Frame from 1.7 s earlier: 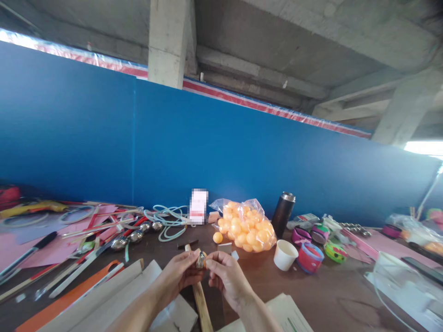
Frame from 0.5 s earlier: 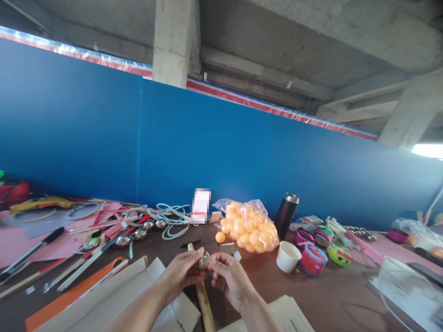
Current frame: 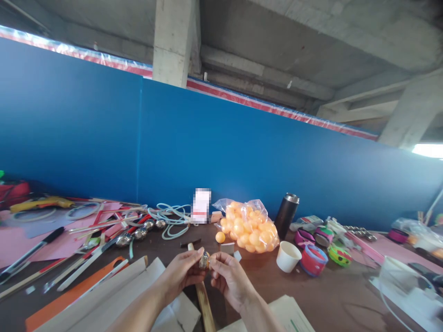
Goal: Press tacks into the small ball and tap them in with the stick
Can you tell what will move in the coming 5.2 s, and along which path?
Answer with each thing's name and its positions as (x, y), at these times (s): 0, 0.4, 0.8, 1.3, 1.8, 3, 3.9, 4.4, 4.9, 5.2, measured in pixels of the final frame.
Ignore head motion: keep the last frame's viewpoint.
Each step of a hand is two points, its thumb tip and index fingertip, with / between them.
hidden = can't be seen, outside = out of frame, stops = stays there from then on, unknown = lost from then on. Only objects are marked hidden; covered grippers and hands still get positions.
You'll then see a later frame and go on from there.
small ball studded with metal tacks: (204, 261) (205, 261) (204, 260) (203, 261) (202, 256) (176, 237) stops
small hammer with wooden handle: (202, 294) (202, 294) (202, 294) (202, 294) (202, 294) (201, 267) (203, 267) (201, 268) (204, 265) (206, 264)
left hand: (202, 250)/(208, 258) (202, 250)/(208, 258) (203, 248)/(210, 257) (205, 249)/(212, 258) (201, 246)/(206, 252) (173, 237)/(175, 235) stops
right hand: (213, 260)/(213, 264) (212, 260)/(213, 263) (210, 261)/(212, 263) (210, 259)/(212, 263) (213, 254)/(213, 259) (212, 294)/(212, 284) (214, 294)/(213, 285) (213, 296)/(211, 286) (214, 293)/(213, 285) (215, 288)/(217, 282)

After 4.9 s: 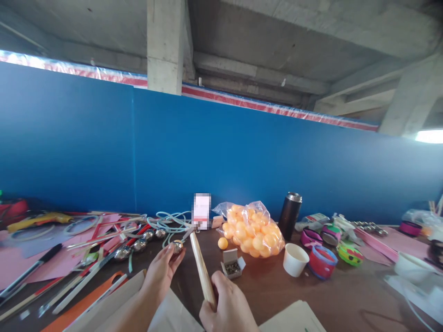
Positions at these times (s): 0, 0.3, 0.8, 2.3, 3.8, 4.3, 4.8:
small hammer with wooden handle: (204, 277) (207, 275) (201, 280) (200, 281) (207, 282) (207, 290) (205, 302)
left hand: (174, 247)/(176, 245) (174, 247)/(176, 245) (175, 246)/(177, 244) (175, 247)/(177, 246) (175, 244)/(181, 245) (177, 245)/(183, 246) (180, 246)/(187, 248)
right hand: (217, 307)/(215, 298) (218, 301)/(219, 294) (216, 307)/(216, 298) (216, 307)/(215, 300) (217, 295)/(216, 298) (213, 297)/(209, 301) (239, 261)/(236, 265)

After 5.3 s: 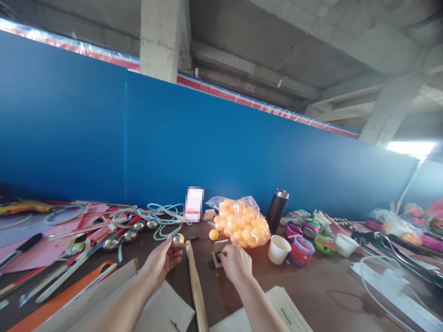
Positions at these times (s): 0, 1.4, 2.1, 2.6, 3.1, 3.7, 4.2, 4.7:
small ball studded with metal tacks: (178, 241) (180, 241) (180, 241) (180, 242) (182, 242) (195, 251) (196, 253) (197, 254)
left hand: (175, 237)/(182, 239) (177, 237)/(183, 240) (178, 237)/(183, 241) (178, 238)/(183, 241) (179, 238)/(185, 240) (192, 248)/(198, 249) (193, 249)/(198, 251) (193, 250)/(199, 254)
right hand: (222, 253)/(223, 259) (226, 252)/(227, 256) (224, 253)/(224, 257) (227, 242)/(226, 247) (223, 242)/(222, 245) (208, 254)/(209, 257) (207, 254)/(208, 256) (209, 252)/(209, 253)

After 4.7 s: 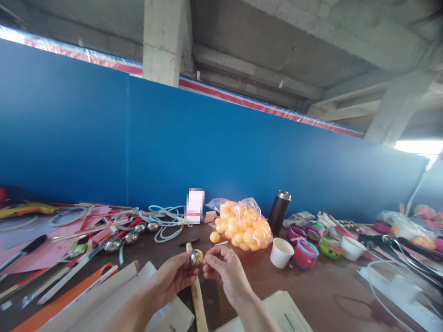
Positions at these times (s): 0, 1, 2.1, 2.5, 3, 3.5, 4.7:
left hand: (193, 253)/(199, 257) (196, 253)/(204, 262) (195, 253)/(202, 261) (194, 255)/(202, 261) (195, 253)/(203, 262) (194, 252)/(204, 262) (195, 254)/(203, 266)
right hand: (208, 255)/(209, 256) (206, 259)/(206, 262) (206, 259)/(206, 262) (205, 260)/(206, 263) (205, 261)/(206, 263) (205, 260)/(205, 263) (201, 262)/(204, 263)

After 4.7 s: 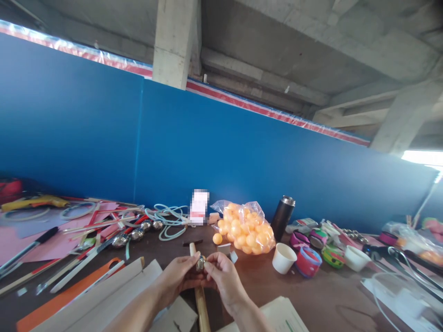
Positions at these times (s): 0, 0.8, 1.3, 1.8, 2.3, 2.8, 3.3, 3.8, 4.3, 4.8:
small ball studded with metal tacks: (201, 264) (196, 253) (178, 239) (171, 236) (170, 236) stops
small hammer with wooden handle: (200, 295) (200, 295) (205, 277) (199, 263) (196, 265) stops
left hand: (200, 253)/(207, 266) (193, 246)/(200, 253) (177, 235)/(179, 237) (167, 234)/(172, 235) (166, 234)/(170, 235) stops
right hand: (205, 262)/(207, 263) (212, 263)/(215, 272) (207, 285)/(205, 285) (206, 292)/(204, 277) (206, 296)/(202, 280) (208, 294)/(205, 278) (209, 295)/(206, 280) stops

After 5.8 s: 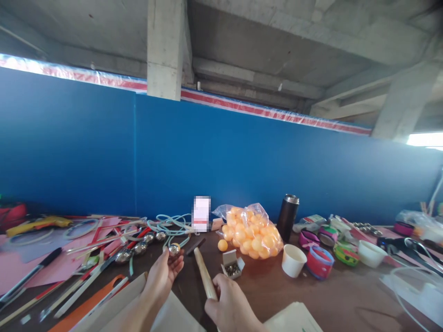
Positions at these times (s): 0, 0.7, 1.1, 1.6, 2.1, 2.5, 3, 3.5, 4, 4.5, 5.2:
small ball studded with metal tacks: (174, 250) (186, 253) (188, 255) (189, 256) (191, 256) (190, 256) (202, 263) (203, 264) (206, 268) (207, 273) (207, 275)
small hammer with wooden handle: (209, 287) (203, 289) (206, 302) stops
left hand: (170, 249)/(176, 248) (184, 249)/(186, 250) (187, 249)/(189, 251) (189, 249)/(190, 252) (190, 249)/(192, 253) (190, 250)/(191, 252) (200, 256)/(204, 261) (200, 259)/(206, 260) (204, 263)/(210, 267) (206, 264)/(212, 272) (205, 264)/(213, 274)
right hand: (219, 303)/(215, 297) (208, 293)/(211, 291) (235, 265)/(234, 267) (236, 267)/(236, 269) (236, 267)/(237, 268) (236, 262)/(236, 266) (229, 259)/(227, 259) (223, 263)/(222, 262) (214, 271)/(214, 271) (214, 270)/(215, 272) (213, 271)/(214, 274)

